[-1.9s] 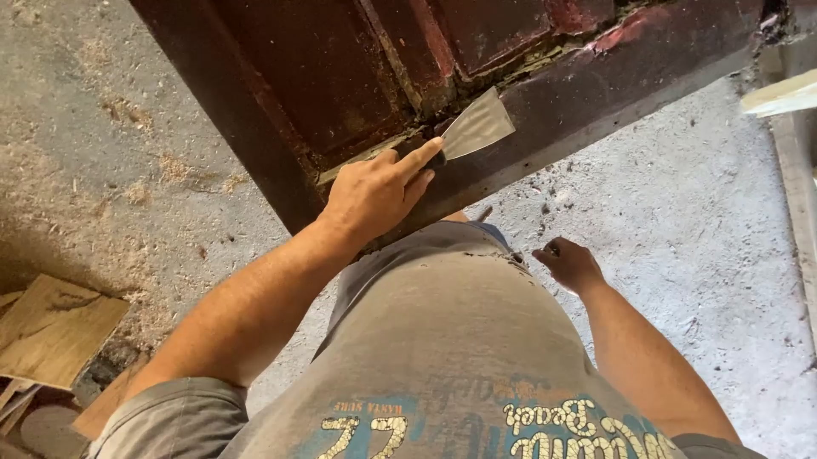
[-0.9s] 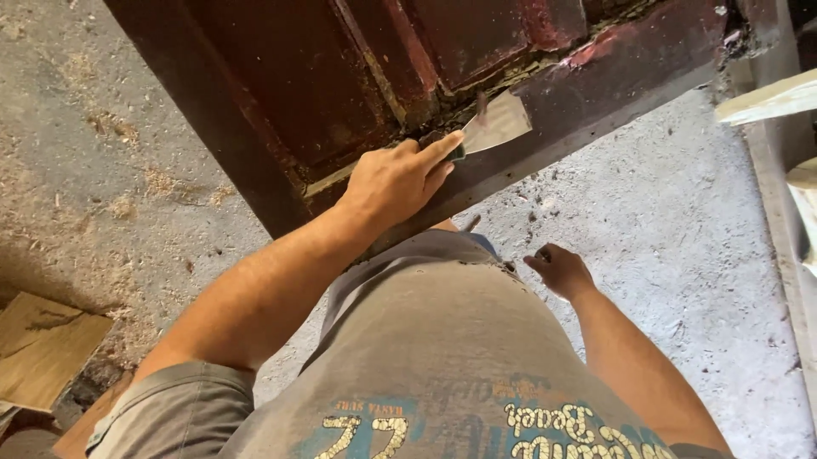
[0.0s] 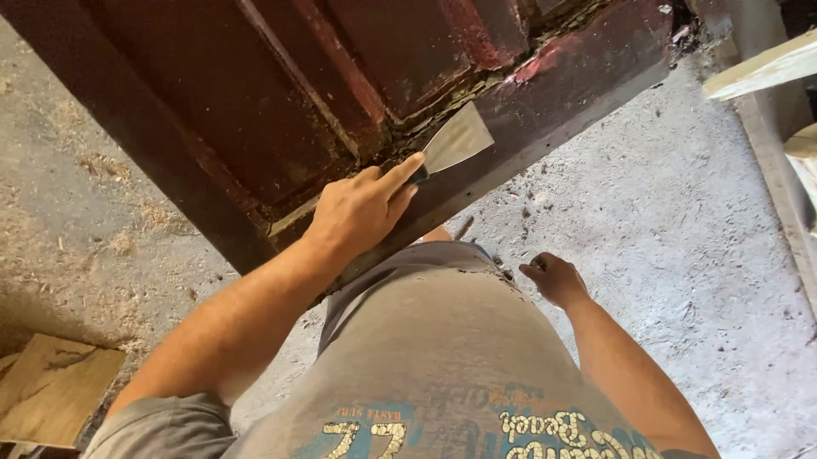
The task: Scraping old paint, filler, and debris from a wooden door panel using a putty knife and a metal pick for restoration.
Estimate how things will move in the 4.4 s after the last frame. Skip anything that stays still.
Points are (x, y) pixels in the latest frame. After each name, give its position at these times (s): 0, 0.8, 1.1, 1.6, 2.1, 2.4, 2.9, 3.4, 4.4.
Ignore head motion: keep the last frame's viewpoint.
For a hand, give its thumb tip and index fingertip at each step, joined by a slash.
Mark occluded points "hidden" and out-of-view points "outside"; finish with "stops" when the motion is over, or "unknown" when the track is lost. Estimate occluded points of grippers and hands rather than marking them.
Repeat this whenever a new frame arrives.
putty knife with yellow-black handle: (437, 153) (472, 137) (460, 138) (436, 136) (426, 126) (432, 128) (471, 137) (435, 173) (308, 261)
T-handled metal pick: (539, 264) (554, 241) hidden hidden hidden hidden hidden hidden hidden
left hand: (408, 193)/(420, 157) (438, 178)/(450, 138) (430, 172)/(432, 137) (410, 144)/(419, 127) (410, 156)/(402, 131) (411, 163)/(407, 132) (453, 179)/(436, 142) (407, 219)/(407, 170) (283, 294)/(289, 262)
right hand: (522, 268)/(531, 267) (541, 243)/(551, 248) (534, 241)/(548, 228) unknown

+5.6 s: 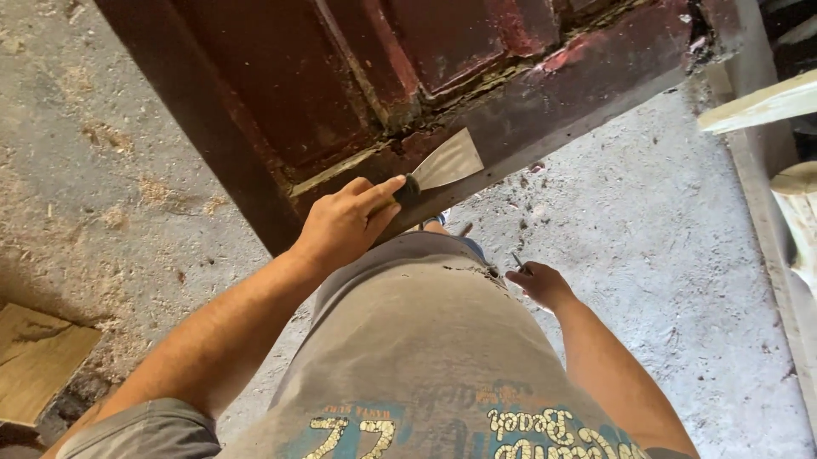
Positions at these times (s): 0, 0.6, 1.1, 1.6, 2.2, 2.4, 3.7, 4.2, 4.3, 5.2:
putty knife with yellow-black handle: (425, 175) (472, 138) (479, 128) (465, 131) (464, 127) (486, 117) (498, 110) (507, 108) (509, 104) (492, 103)
T-handled metal pick: (521, 265) (550, 270) (560, 256) (554, 255) (547, 256) (544, 257) (551, 256) (662, 181) (726, 125) (748, 9)
left hand: (394, 209)/(401, 180) (439, 174)/(448, 142) (444, 165)/(455, 134) (432, 167)/(443, 136) (428, 158)/(444, 128) (451, 147)/(466, 119) (464, 146)/(475, 116) (472, 143)/(484, 109) (473, 142)/(483, 109) (461, 135)/(469, 105)
right hand: (507, 276)/(520, 286) (536, 276)/(548, 288) (545, 262)/(557, 276) (540, 262)/(550, 275) (532, 263)/(541, 274) (532, 265)/(543, 276) (539, 263)/(547, 274) (662, 168)/(648, 181) (717, 124)/(712, 138) (734, 18)/(742, 1)

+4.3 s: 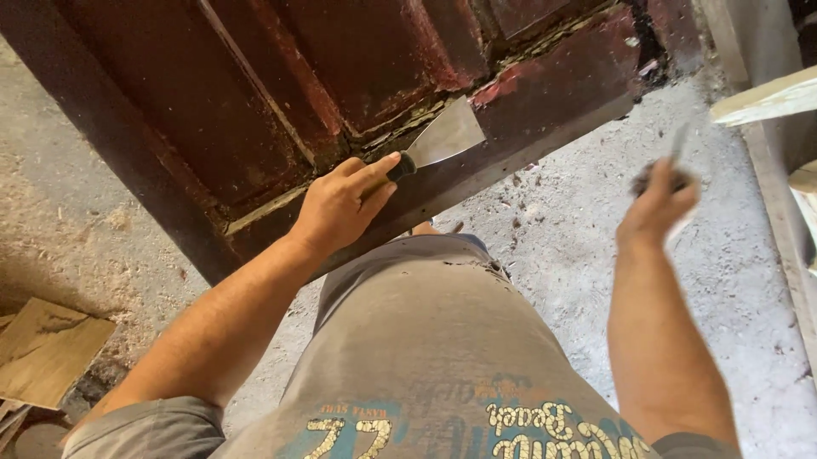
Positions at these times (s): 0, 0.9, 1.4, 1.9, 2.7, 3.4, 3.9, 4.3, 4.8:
putty knife with yellow-black handle: (423, 150) (405, 150) (413, 144) (408, 145) (413, 143) (420, 138) (430, 132) (459, 141) (433, 133)
T-handled metal pick: (673, 159) (696, 33) (694, 34) (697, 31) (694, 33) (690, 30) (692, 28) stops
left hand: (388, 189)/(395, 157) (374, 183)/(382, 152) (384, 178)/(389, 147) (382, 182)/(389, 150) (387, 176)/(392, 148) (392, 170)/(399, 141) (399, 165)/(405, 136) (431, 168)/(442, 139) (401, 162)/(407, 138)
right hand: (662, 159)/(660, 171) (683, 42)/(690, 25) (678, 37)/(688, 25) stops

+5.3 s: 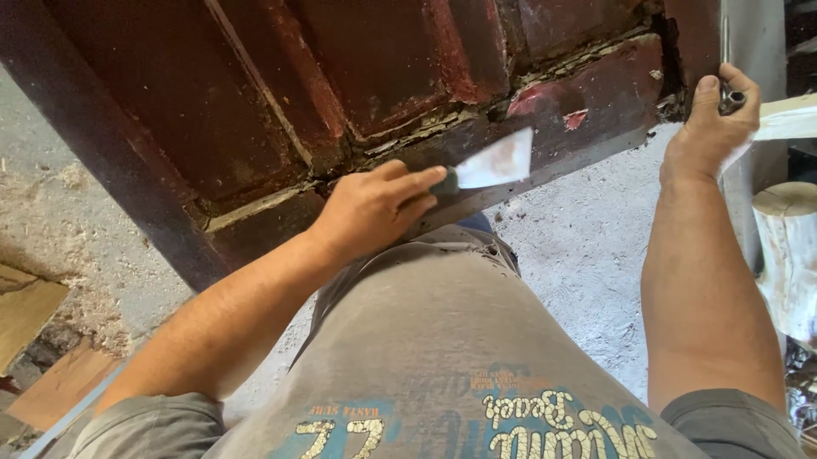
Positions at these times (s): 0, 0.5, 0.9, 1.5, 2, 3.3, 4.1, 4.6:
putty knife with yellow-black handle: (466, 175) (400, 213) (354, 249) (301, 266) (221, 216) (234, 272) (257, 271) (258, 269)
T-handled metal pick: (725, 71) (770, 77) (569, 122) (425, 176) (420, 180) (431, 184) (415, 191) (422, 194)
left hand: (431, 199)/(440, 171) (370, 235)/(373, 207) (323, 278)/(326, 245) (270, 295)/(274, 266) (221, 274)/(218, 241) (239, 314)/(228, 296) (248, 318)/(239, 305) (252, 315)/(245, 299)
right hand: (708, 79)/(723, 71) (748, 83)/(763, 79) (572, 139)/(574, 135) (451, 183)/(447, 192) (439, 186)/(444, 187) (454, 182)/(459, 181) (450, 188)/(450, 189) (454, 186)/(454, 187)

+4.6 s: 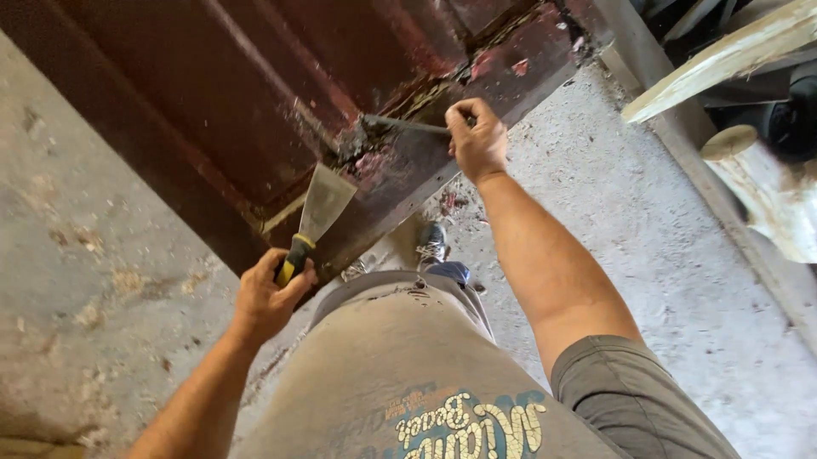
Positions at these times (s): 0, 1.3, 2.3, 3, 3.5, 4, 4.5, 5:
putty knife with yellow-black handle: (310, 229) (303, 195) (305, 196) (315, 192) (294, 201) (295, 205) (287, 206) (313, 195)
T-handled metal pick: (428, 128) (468, 108) (470, 109) (532, 96) (664, 15) (672, 25) (659, 59) (669, 62)
left hand: (314, 274)/(304, 263) (334, 231)/(323, 244) (334, 229)/(320, 242) (342, 225)/(329, 235) (326, 239)/(310, 250) (332, 240)/(314, 251) (320, 243)/(308, 254) (337, 228)/(328, 239)
right hand: (450, 108)/(450, 113) (485, 123)/(470, 120) (486, 128)/(471, 123) (549, 100)/(532, 88) (669, 22)/(674, 16) (679, 28)/(675, 35) (668, 62)/(665, 67) (680, 72)/(670, 73)

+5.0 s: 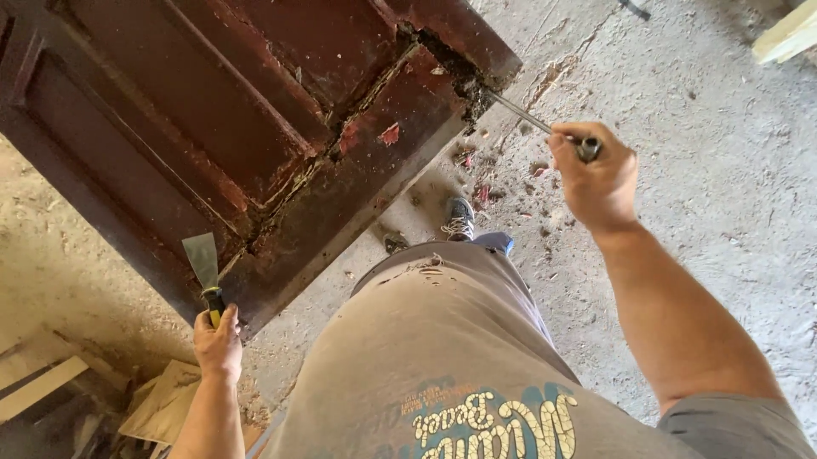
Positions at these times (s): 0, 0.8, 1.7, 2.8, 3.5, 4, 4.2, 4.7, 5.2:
putty knife with yellow-black handle: (208, 279) (207, 282) (209, 282) (209, 275) (208, 277) (211, 280) (212, 281) (192, 282) (169, 284)
T-handled metal pick: (541, 125) (516, 142) (518, 139) (513, 166) (504, 163) (484, 204) (435, 202) (344, 230) (325, 229)
left hand: (229, 306)/(227, 312) (233, 308)/(225, 314) (233, 308)/(224, 314) (229, 304)/(227, 308) (232, 301)/(226, 307) (234, 307)/(224, 314) (235, 310)/(225, 312) (202, 316)/(201, 313) (175, 318)/(186, 310)
right hand: (551, 141)/(551, 136) (513, 169)/(519, 147) (521, 159)/(522, 142) (529, 178)/(505, 181) (521, 185)/(510, 184) (504, 196)/(492, 207) (454, 203)/(448, 207) (352, 244)/(351, 235) (338, 243)/(334, 239)

